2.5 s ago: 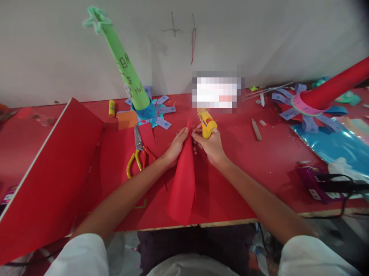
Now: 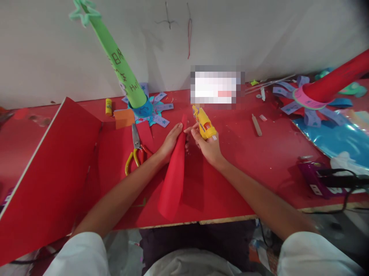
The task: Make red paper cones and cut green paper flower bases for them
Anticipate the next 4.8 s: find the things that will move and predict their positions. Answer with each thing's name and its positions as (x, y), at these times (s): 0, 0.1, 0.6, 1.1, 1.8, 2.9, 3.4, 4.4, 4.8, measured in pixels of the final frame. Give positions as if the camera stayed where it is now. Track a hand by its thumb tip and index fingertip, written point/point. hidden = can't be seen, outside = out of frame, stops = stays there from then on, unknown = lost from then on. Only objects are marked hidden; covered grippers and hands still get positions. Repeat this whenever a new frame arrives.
red paper cone: hidden (175, 175) (173, 172) (169, 170) stops

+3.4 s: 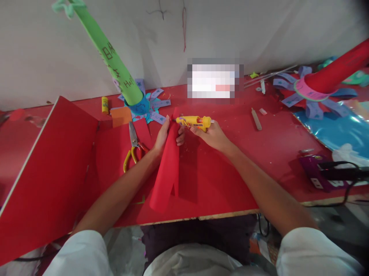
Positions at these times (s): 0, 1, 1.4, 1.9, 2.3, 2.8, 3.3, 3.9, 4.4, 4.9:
yellow hot glue gun: (195, 122) (196, 121) (196, 121) (197, 121) (196, 123) (197, 121) (197, 122) (222, 130) (248, 134) (247, 135)
left hand: (166, 115)/(177, 130) (167, 115)/(178, 131) (167, 117)/(179, 130) (167, 117)/(178, 129) (167, 117)/(179, 128) (167, 117)/(178, 129) (167, 117)/(178, 129) (168, 115)/(183, 116) (168, 116)/(183, 116) (169, 116)/(180, 129)
right hand: (189, 127)/(189, 129) (189, 126)/(189, 128) (189, 127)/(189, 129) (189, 125)/(191, 129) (188, 127)/(188, 129) (189, 126)/(189, 129) (188, 127)/(194, 134) (222, 137)/(224, 132) (250, 133)/(250, 122) (181, 117)/(183, 122)

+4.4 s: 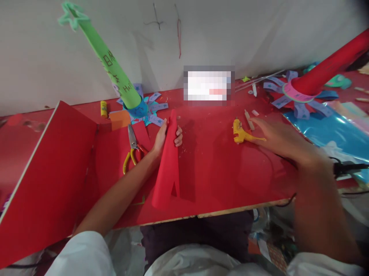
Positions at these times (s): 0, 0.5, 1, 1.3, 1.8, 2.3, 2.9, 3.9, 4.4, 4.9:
left hand: (166, 118)/(181, 118) (167, 118)/(178, 130) (168, 119)/(181, 127) (166, 119)/(178, 132) (167, 119)/(176, 131) (168, 118)/(180, 124) (169, 118)/(179, 126) (173, 120)/(180, 128) (170, 119)/(183, 120) (169, 116)/(184, 120)
right hand: (244, 133)/(243, 123) (178, 119)/(180, 124) (172, 121)/(173, 124) (175, 121)/(176, 124) (177, 124)/(178, 126) stops

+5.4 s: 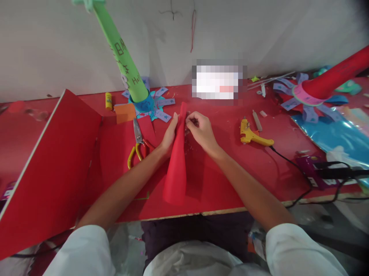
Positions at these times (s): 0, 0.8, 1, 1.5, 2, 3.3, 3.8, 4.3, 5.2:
red paper cone: (177, 159) (179, 160) (180, 159) (185, 156) (185, 157) (192, 154) (193, 155) (194, 155) (185, 149)
left hand: (177, 111)/(193, 113) (186, 119)/(191, 113) (186, 119)/(188, 114) (187, 118)/(189, 118) (187, 118)/(188, 119) (187, 117)/(188, 119) (186, 117)/(182, 123) (191, 118)/(191, 120) (185, 113)/(192, 116)
right hand: (187, 120)/(187, 124) (183, 120)/(186, 125) (186, 120)/(188, 124) (190, 118)/(191, 122) (193, 119)/(195, 124) (194, 122)/(184, 127) unknown

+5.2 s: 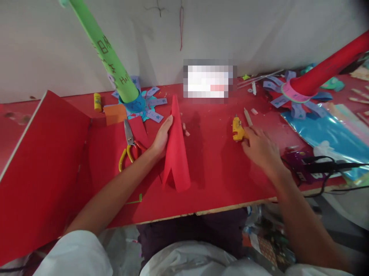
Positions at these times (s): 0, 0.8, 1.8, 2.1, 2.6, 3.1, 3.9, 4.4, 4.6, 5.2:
red paper cone: (176, 150) (176, 157) (176, 157) (175, 157) (176, 157) (175, 157) (178, 152) (173, 155) (175, 155) (178, 156)
yellow hot glue gun: (239, 131) (226, 128) (210, 132) (211, 131) (224, 130) (245, 127) (242, 131) stops
left hand: (174, 113)/(182, 116) (193, 132)/(193, 131) (194, 134)/(194, 135) (194, 135)/(194, 136) (195, 135)/(197, 130) (192, 132)/(193, 131) (184, 119)/(182, 120) (181, 117)/(186, 134) (185, 120)/(189, 132) (193, 130)/(188, 124)
right hand: (245, 139)/(240, 130) (218, 134)/(217, 139) (204, 136)/(206, 138) (204, 136)/(206, 137) (216, 135)/(218, 139) (242, 137)/(245, 128) (185, 114)/(192, 122) (182, 121)/(189, 125) (181, 122)/(190, 126) (187, 119)/(191, 124)

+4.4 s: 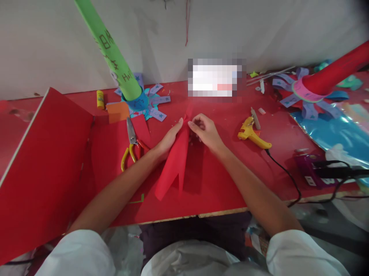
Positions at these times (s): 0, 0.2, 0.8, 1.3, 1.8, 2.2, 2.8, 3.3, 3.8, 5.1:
red paper cone: (177, 156) (178, 155) (182, 157) (182, 157) (183, 154) (184, 145) (186, 148) (189, 149) (192, 152) (192, 148)
left hand: (186, 116)/(191, 133) (190, 120)/(193, 132) (199, 131)/(192, 123) (201, 134)/(195, 119) (191, 124)/(187, 112) (175, 112)/(182, 114) (166, 109)/(173, 112) (169, 109)/(178, 113) (174, 110)/(187, 117) (175, 113)/(170, 119)
right hand: (187, 120)/(194, 125) (185, 121)/(195, 125) (192, 118)/(195, 124) (193, 119)/(196, 123) (192, 117)/(197, 129) (181, 127)/(177, 126) (179, 133)/(177, 129) (182, 129)/(177, 126) (188, 125)/(176, 127) (183, 128)/(180, 125)

